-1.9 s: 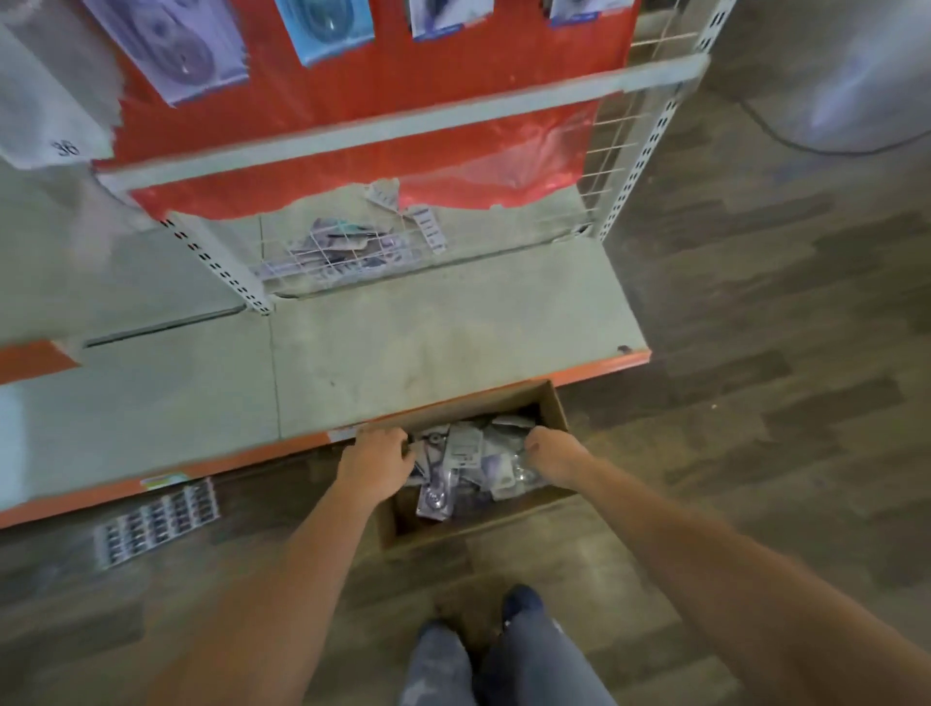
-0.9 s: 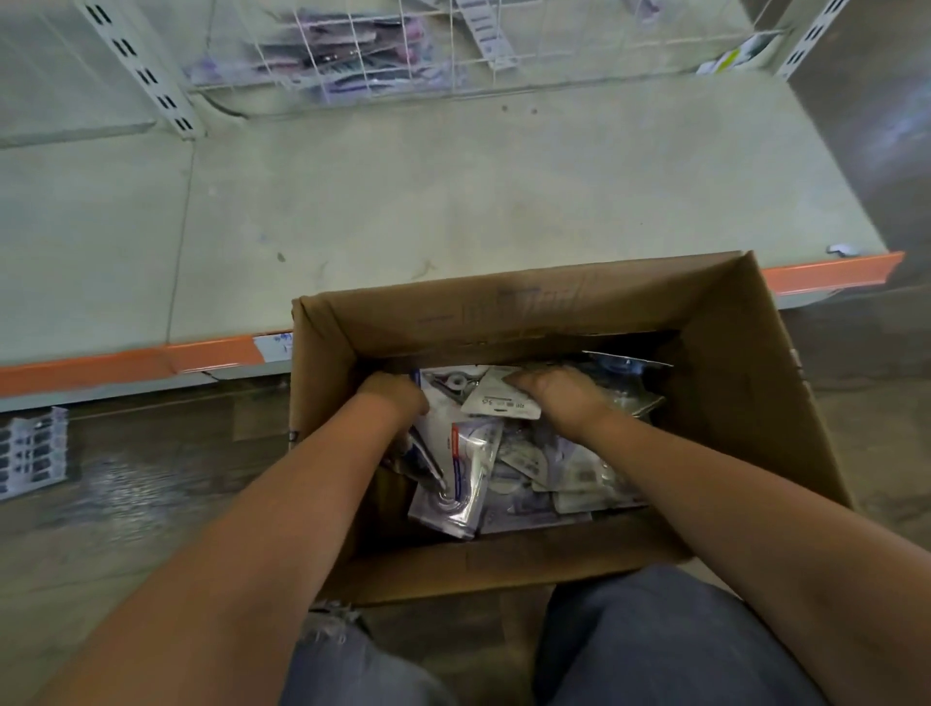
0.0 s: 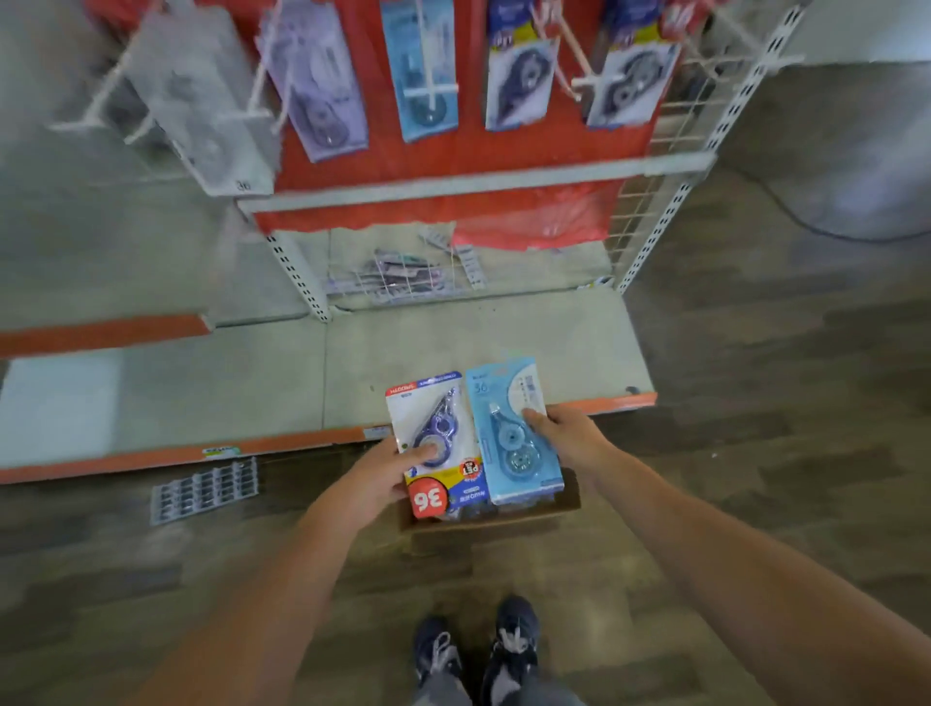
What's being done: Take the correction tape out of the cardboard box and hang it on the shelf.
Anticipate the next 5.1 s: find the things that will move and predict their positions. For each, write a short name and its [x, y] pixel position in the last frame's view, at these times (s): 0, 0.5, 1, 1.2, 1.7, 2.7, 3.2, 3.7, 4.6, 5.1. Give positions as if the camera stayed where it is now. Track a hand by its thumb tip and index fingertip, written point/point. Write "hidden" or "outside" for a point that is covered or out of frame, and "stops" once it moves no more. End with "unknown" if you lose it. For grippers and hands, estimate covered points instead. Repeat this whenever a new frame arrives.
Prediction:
bright blue correction tape pack: [514, 431] [479, 286] [496, 281] [487, 270] [444, 201] [432, 100] [426, 75] stops
36 correction tape pack with navy dispenser: [436, 445] [319, 323] [336, 318] [335, 319] [310, 247] [309, 224] [329, 269] [362, 346] [363, 415] [347, 464]
left hand: [452, 450]/[440, 440] [329, 322]/[341, 316] [337, 309]/[340, 306] [337, 309]/[337, 307] [315, 246]/[319, 248] [324, 229]/[329, 240] [349, 267]/[348, 282] [372, 361]/[367, 353] [373, 408]/[376, 358] [332, 417]/[338, 381]
right hand: [521, 413]/[519, 426] [506, 268]/[486, 278] [522, 261]/[505, 277] [508, 253]/[496, 264] [462, 187]/[451, 193] [454, 95]/[443, 105] [468, 206]/[464, 201] [522, 300]/[510, 306] [521, 256]/[526, 226] [407, 307]/[464, 313]

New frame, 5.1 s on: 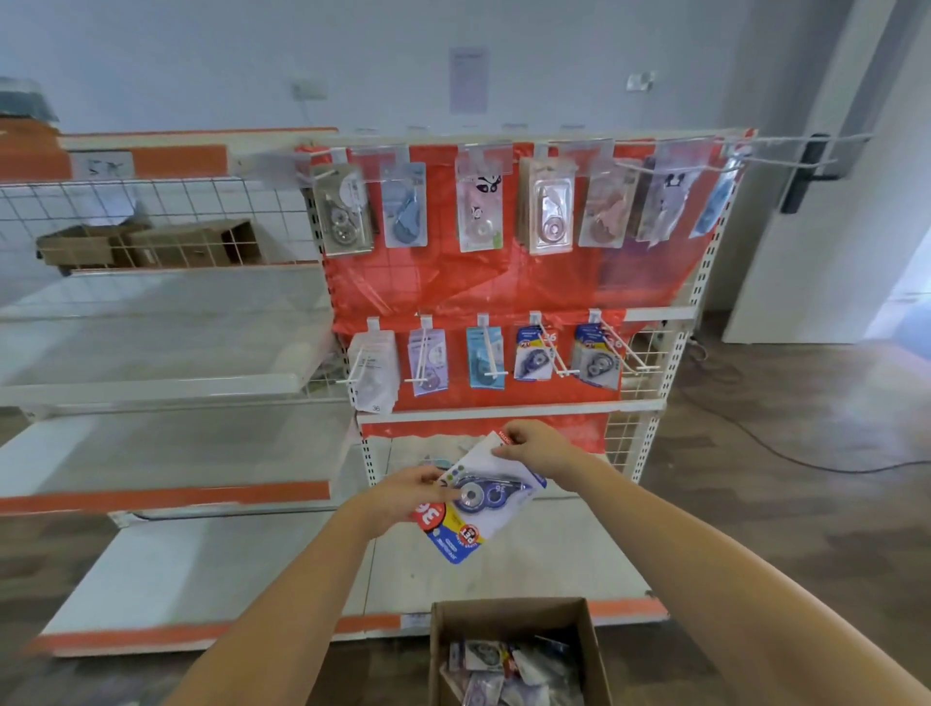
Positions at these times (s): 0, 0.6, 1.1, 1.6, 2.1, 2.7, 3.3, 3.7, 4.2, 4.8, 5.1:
36 correction tape pack with navy dispenser: [477, 496] [469, 453] [508, 480] [559, 452] [555, 415] [545, 398] [538, 363] [537, 356] stops
left hand: [463, 493]/[460, 485] [448, 461]/[453, 457] [495, 455]/[499, 456] [554, 432]/[553, 434] [550, 397]/[549, 402] [538, 382]/[537, 386] [536, 354]/[537, 358] [530, 413]/[529, 414] [524, 528]/[516, 524] [501, 643]/[497, 645] [482, 658]/[476, 664]
right hand: [495, 450]/[517, 448] [513, 454]/[515, 453] [619, 499]/[615, 498] [675, 476]/[669, 479] [639, 463]/[632, 467] [604, 461]/[596, 467] [609, 457]/[601, 463] [604, 464]/[598, 468] [602, 525]/[593, 525] [579, 642]/[574, 637] [562, 653]/[553, 625]

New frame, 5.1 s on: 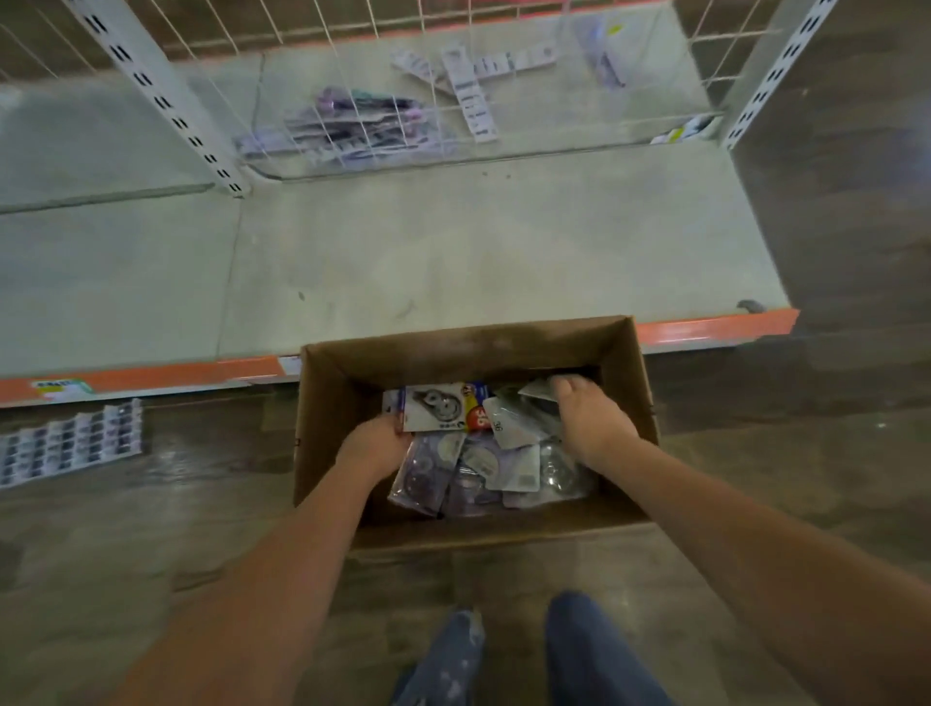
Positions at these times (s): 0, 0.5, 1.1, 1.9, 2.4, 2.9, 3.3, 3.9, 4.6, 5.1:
36 correction tape pack with grey dispenser: [444, 408] [444, 408] [433, 429] [445, 460] [415, 436] hidden hidden hidden hidden hidden
pale blue 30m correction tape pack: [541, 390] [536, 392] [523, 394] [524, 410] [566, 409] hidden hidden hidden hidden hidden
left hand: [410, 429]/[402, 434] [411, 425]/[411, 433] [396, 416]/[393, 399] [452, 474]/[451, 427] [428, 466]/[423, 420] unknown
right hand: [568, 421]/[553, 372] [563, 401]/[551, 389] [531, 392]/[529, 391] [518, 410]/[522, 404] [562, 382]/[559, 395] unknown

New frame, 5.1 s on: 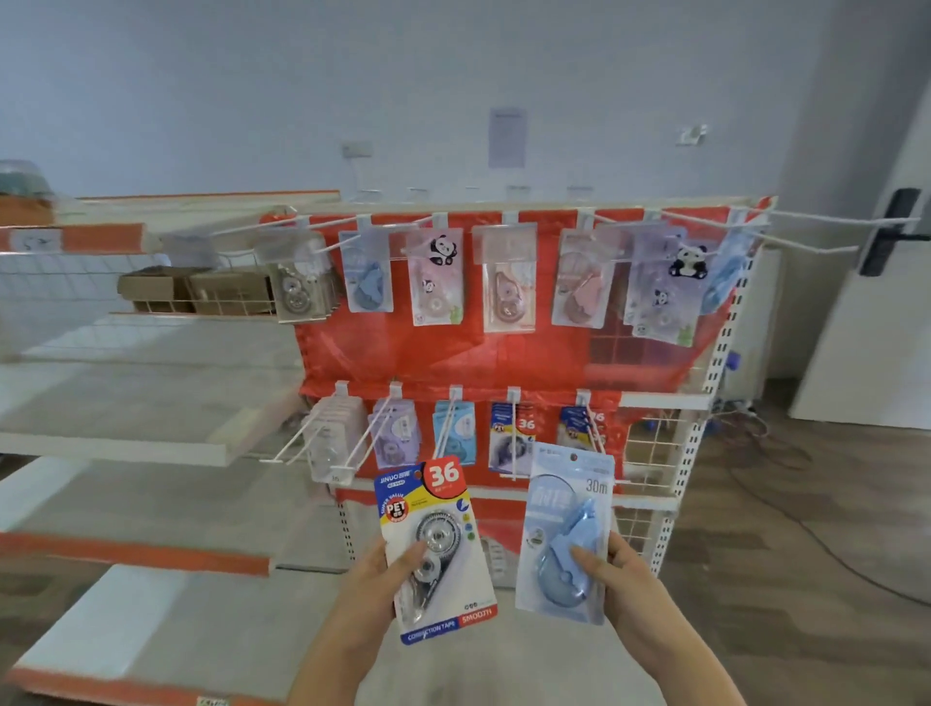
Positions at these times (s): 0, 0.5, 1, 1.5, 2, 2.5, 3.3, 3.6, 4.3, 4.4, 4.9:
36 correction tape pack with grey dispenser: [435, 550] [554, 497] [646, 415] [658, 369] [646, 354] [648, 346] [675, 411] [672, 412] [636, 433] [631, 470] [592, 585]
pale blue 30m correction tape pack: [566, 533] [702, 491] [822, 367] [848, 301] [789, 297] [740, 276] [733, 273] stops
left hand: [433, 544]/[434, 524] [559, 483]/[562, 471] [664, 404]/[660, 395] [702, 348]/[679, 346] [675, 341]/[673, 334] [678, 332]/[669, 330] [703, 396]/[700, 392] [705, 395]/[705, 389] [654, 420]/[651, 411] [646, 454]/[638, 442] [607, 566]/[596, 549]
right hand: [567, 549]/[557, 522] [696, 515]/[693, 501] [826, 384]/[821, 373] [849, 325]/[846, 309] [801, 291]/[773, 315] [738, 283]/[736, 301] [697, 350]/[686, 332] [695, 353]/[698, 353] [731, 388]/[729, 397] [727, 418]/[725, 424] [709, 556]/[709, 565]

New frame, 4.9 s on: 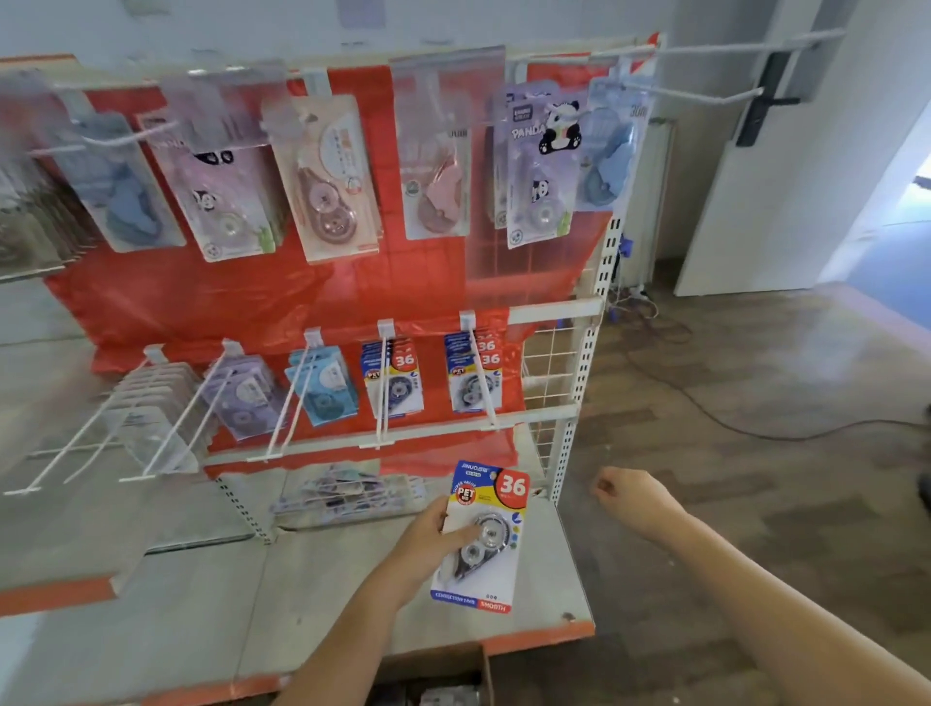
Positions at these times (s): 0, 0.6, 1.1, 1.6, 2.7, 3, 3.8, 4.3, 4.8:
36 correction tape pack with grey dispenser: [482, 537] [492, 472] [479, 409] [480, 379] stops
left hand: [489, 528]/[479, 506] [489, 472]/[479, 455] [475, 399]/[469, 408] [470, 468]/[463, 473] outside outside outside outside outside
right hand: [596, 486]/[596, 493] [586, 523]/[582, 530] [578, 526]/[578, 535] [581, 522]/[574, 527] outside outside outside outside outside

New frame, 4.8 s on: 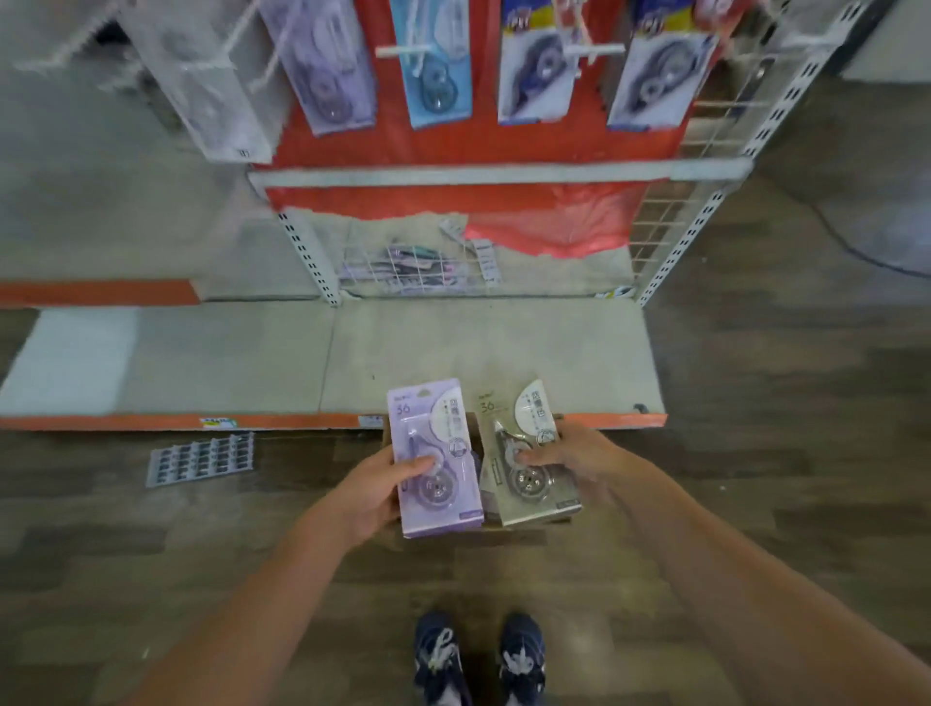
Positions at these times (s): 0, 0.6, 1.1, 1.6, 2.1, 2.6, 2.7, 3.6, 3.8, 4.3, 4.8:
purple correction tape pack: [435, 457] [337, 251] outside outside outside outside outside outside outside [194, 146] [229, 158]
olive-grey correction tape pack: [528, 453] [577, 244] outside outside hidden outside outside outside stops
left hand: [441, 466]/[443, 450] [345, 265]/[369, 262] outside outside outside outside outside outside outside [228, 142]/[252, 131] [248, 140]/[278, 160]
right hand: [514, 467]/[508, 446] [568, 270]/[544, 227] outside outside unknown

